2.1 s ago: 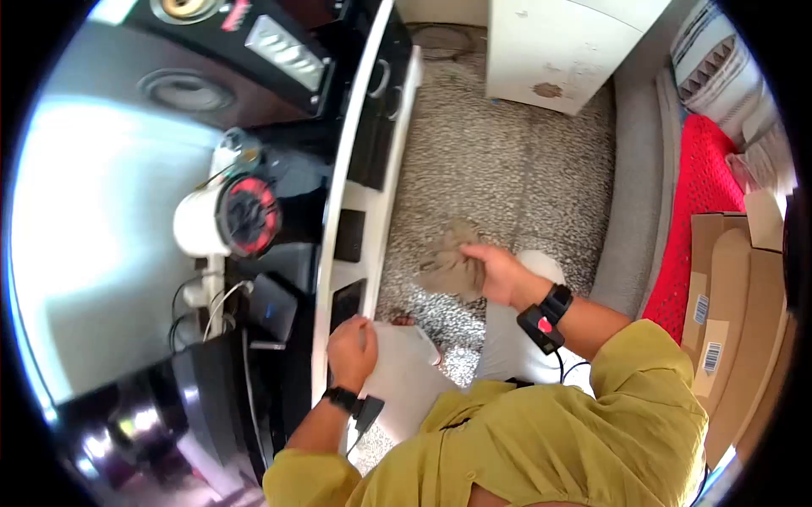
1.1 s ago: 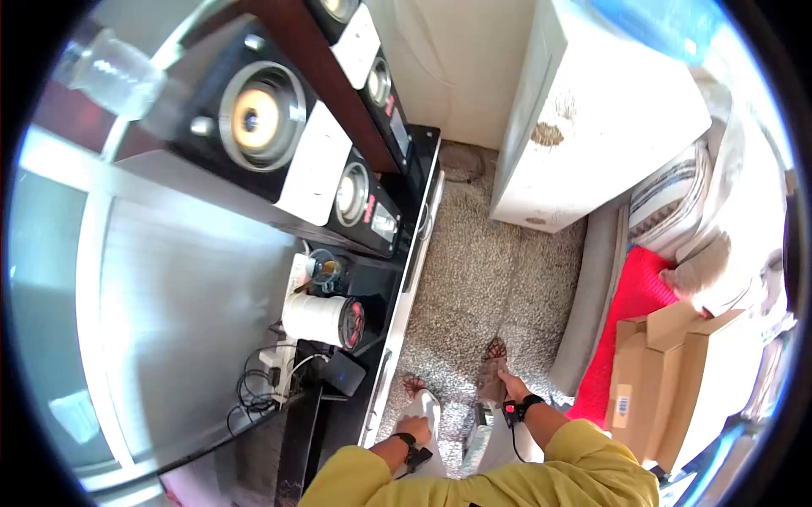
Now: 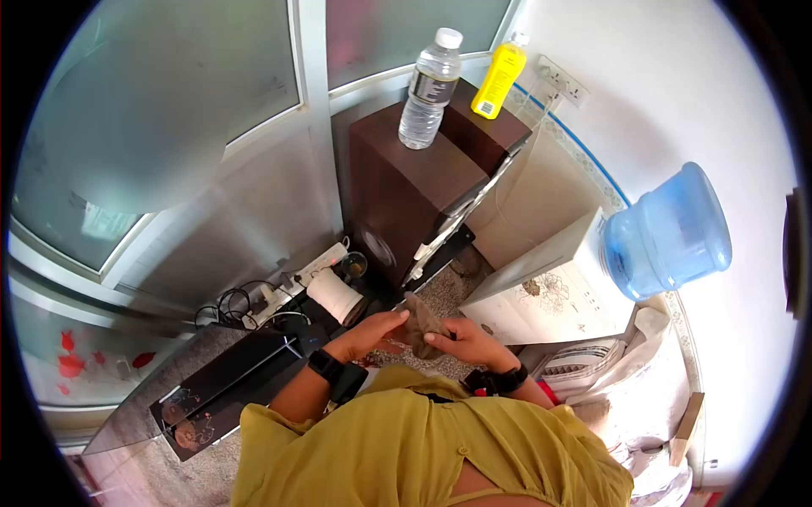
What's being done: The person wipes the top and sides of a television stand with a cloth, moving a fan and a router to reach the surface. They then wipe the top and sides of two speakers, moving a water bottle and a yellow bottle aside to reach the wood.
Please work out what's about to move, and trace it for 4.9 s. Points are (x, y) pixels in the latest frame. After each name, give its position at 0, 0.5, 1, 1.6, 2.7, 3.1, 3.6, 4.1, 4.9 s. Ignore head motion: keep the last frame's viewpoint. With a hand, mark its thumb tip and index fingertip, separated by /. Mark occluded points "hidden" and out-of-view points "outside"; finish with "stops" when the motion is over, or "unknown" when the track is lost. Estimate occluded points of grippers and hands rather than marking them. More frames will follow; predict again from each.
brown cleaning cloth: (421, 327) (370, 280) (336, 294) (319, 296) (227, 419) (263, 457) (281, 455) (258, 451) (266, 411)
clear water bottle with black label: (430, 91) (430, 91) (430, 91) (427, 93) (270, 316) (303, 380) (308, 380) (281, 363) (272, 370)
left hand: (406, 309)/(417, 321) (358, 300)/(371, 276) (327, 317)/(317, 285) (362, 341)/(302, 286) (260, 428)/(226, 403) (280, 451)/(250, 444) (276, 448)/(255, 445) (241, 477)/(224, 433) (277, 410)/(223, 384)
right hand: (428, 340)/(432, 340) (414, 307)/(385, 290) (496, 119)/(490, 102) (424, 120)/(419, 92) (304, 360)/(263, 317) (325, 400)/(286, 388) (325, 400)/(291, 391) (322, 390)/(280, 377) (318, 405)/(271, 384)

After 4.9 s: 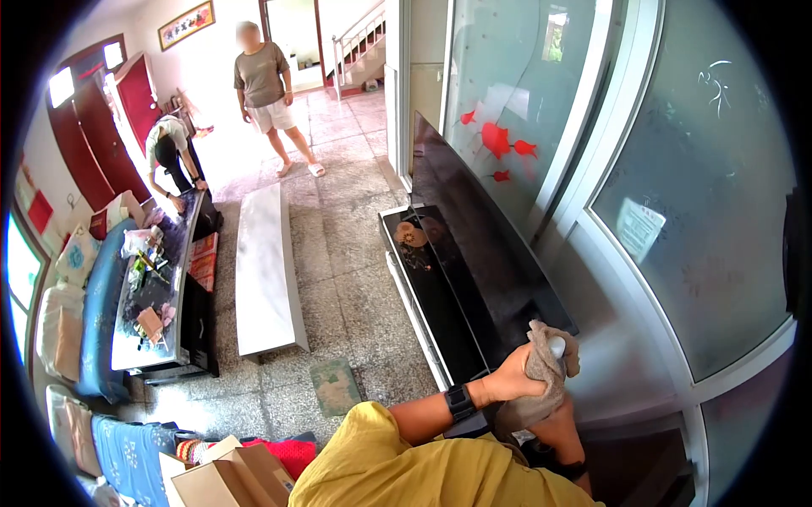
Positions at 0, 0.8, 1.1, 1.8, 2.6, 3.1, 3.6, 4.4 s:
brown cleaning cloth: (543, 378) (550, 385) (549, 373) (555, 396) (534, 372) (538, 355) (519, 380) (529, 391)
clear water bottle with black label: (546, 380) (550, 383) (547, 363) (548, 404) (568, 360) (562, 341) (556, 339) (599, 384)
left hand: (547, 388)/(570, 347) (542, 400)/(567, 352) (549, 380)/(562, 351) (537, 416)/(578, 385) (542, 399)/(554, 365) (565, 368)/(577, 338) (542, 386)/(553, 365) (553, 415)/(569, 370)
right hand: (515, 414)/(536, 377) (510, 426)/(524, 384) (516, 412)/(537, 377) (512, 444)/(524, 395) (529, 402)/(560, 366) (521, 413)/(540, 380) (528, 424)/(538, 391) (599, 389)/(608, 370)

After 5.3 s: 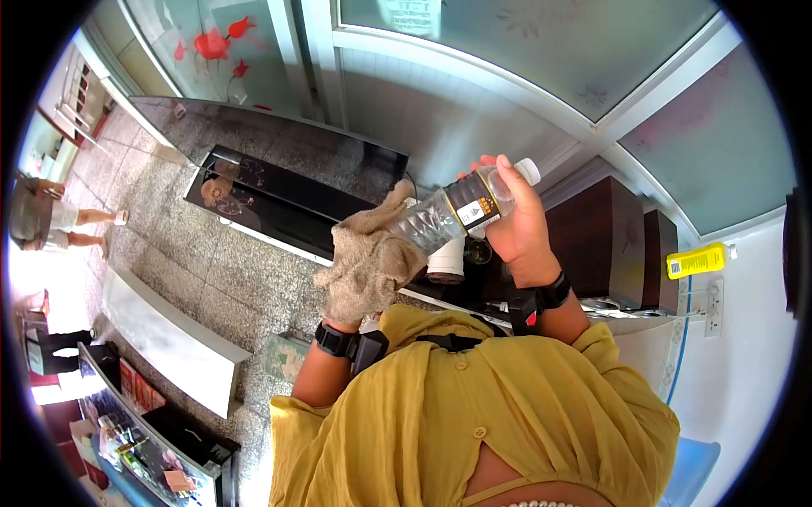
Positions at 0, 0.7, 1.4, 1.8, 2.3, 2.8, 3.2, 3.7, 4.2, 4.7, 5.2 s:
brown cleaning cloth: (368, 260) (393, 254) (488, 260) (526, 226) (649, 192) (639, 234) (630, 288) (637, 216) (648, 232) (647, 299) (622, 212)
clear water bottle with black label: (462, 208) (468, 236) (614, 335) (631, 370) (632, 374) (632, 379) (631, 375) (632, 385) (631, 387) (633, 373) (639, 368)
left hand: (402, 261)/(389, 213) (421, 263)/(423, 230) (498, 273)/(514, 262) (537, 236)/(550, 229) (664, 207)/(665, 198) (646, 248)/(654, 248) (625, 301)/(640, 308) (647, 226)/(650, 226) (650, 251)/(655, 251) (647, 318)/(653, 317) (641, 225)/(632, 221)
right hand: (505, 160)/(484, 159) (481, 225)/(485, 215) (670, 340)/(665, 322) (672, 371)/(673, 359) (671, 380)/(671, 371) (670, 387)/(670, 377) (670, 382)/(669, 373) (670, 393)/(670, 384) (668, 392)/(668, 384) (673, 377)/(671, 369) (678, 370)/(677, 360)

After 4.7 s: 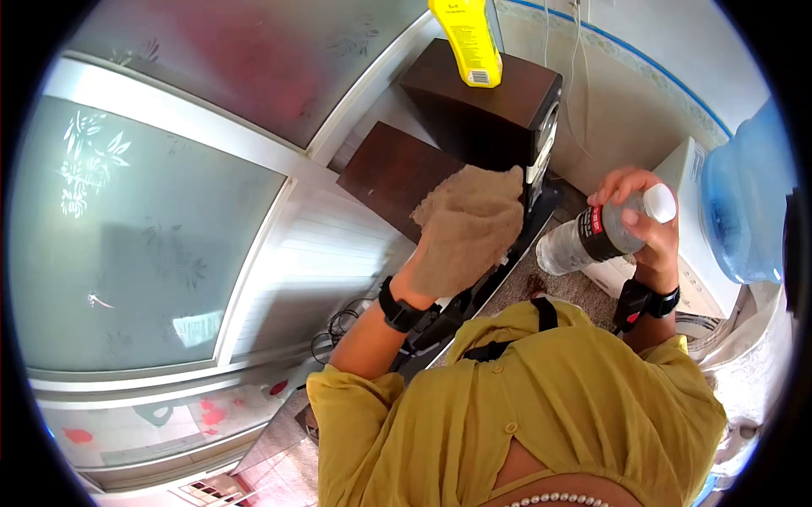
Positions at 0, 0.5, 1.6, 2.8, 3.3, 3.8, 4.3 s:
brown cleaning cloth: (469, 226) (362, 205) (383, 380) (426, 350) (554, 306) (497, 318) (404, 311)
clear water bottle with black label: (600, 233) (586, 243) (329, 150) (338, 166) stops
left hand: (505, 225)/(509, 211) (382, 174)/(381, 179) (388, 356)/(390, 357) (455, 353)/(453, 330) (459, 346)/(461, 322) (493, 340)/(494, 313) (412, 322)/(388, 301)
right hand: (628, 221)/(618, 200) (607, 242)/(595, 217) (274, 122)/(275, 117) (463, 340)/(452, 329) (577, 297)/(568, 294) (499, 302)/(500, 300) (479, 206)/(463, 187)

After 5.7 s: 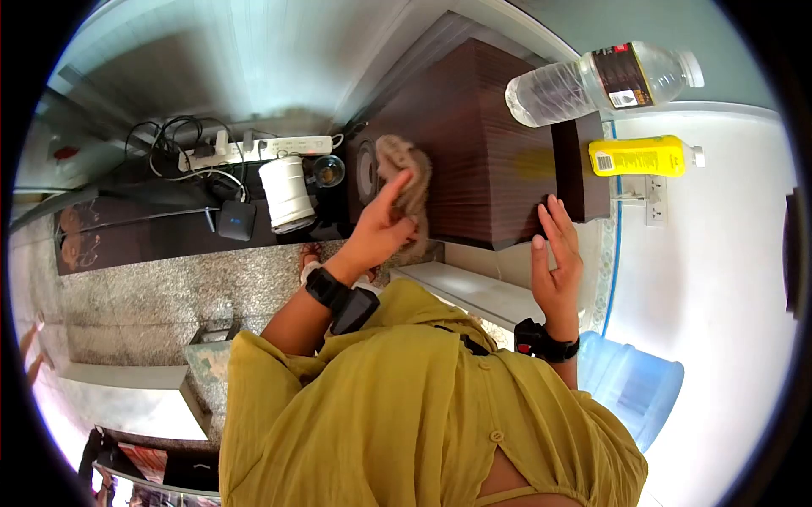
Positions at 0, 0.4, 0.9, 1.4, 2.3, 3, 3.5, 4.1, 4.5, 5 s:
brown cleaning cloth: (406, 184) (456, 175) (372, 166) (420, 136) (366, 138) (418, 125) (376, 110) (349, 165) (351, 211) (368, 208)
left hand: (413, 220)/(407, 173) (458, 217)/(450, 151) (378, 170)/(363, 151) (432, 151)/(411, 113) (375, 147)/(364, 128) (436, 182)/(427, 135) (371, 136)/(374, 114) (347, 186)/(349, 167) (353, 228)/(352, 212) (371, 230)/(369, 208)

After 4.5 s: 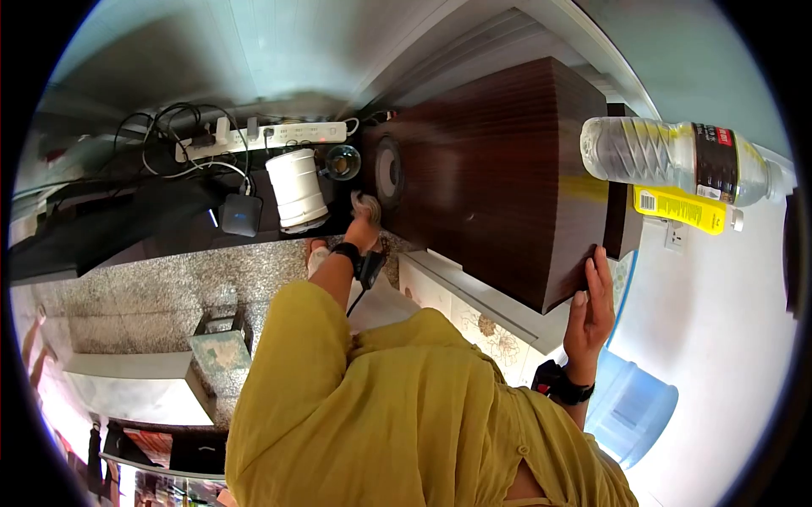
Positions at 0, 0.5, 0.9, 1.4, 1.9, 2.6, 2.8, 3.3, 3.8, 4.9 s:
brown cleaning cloth: (367, 208) (391, 217) (395, 145) (379, 199) (496, 206) (327, 285) (359, 285) (615, 360) (604, 265) (613, 242)
left hand: (369, 228)/(368, 209) (394, 242)/(392, 216) (401, 156)/(392, 130) (383, 219)/(383, 183) (497, 270)/(505, 194) (324, 285)/(326, 275) (331, 299)/(359, 285) (581, 363)/(638, 352) (549, 317)/(567, 313) (553, 266)/(555, 183)
right hand: (579, 291)/(588, 260) (580, 290)/(587, 260) (580, 289)/(588, 260) (606, 305)/(617, 281) (585, 300)/(596, 278) (595, 302)/(606, 283) (611, 328)/(620, 310) (614, 364)/(645, 327) (588, 296)/(618, 269) (599, 262)/(608, 243)

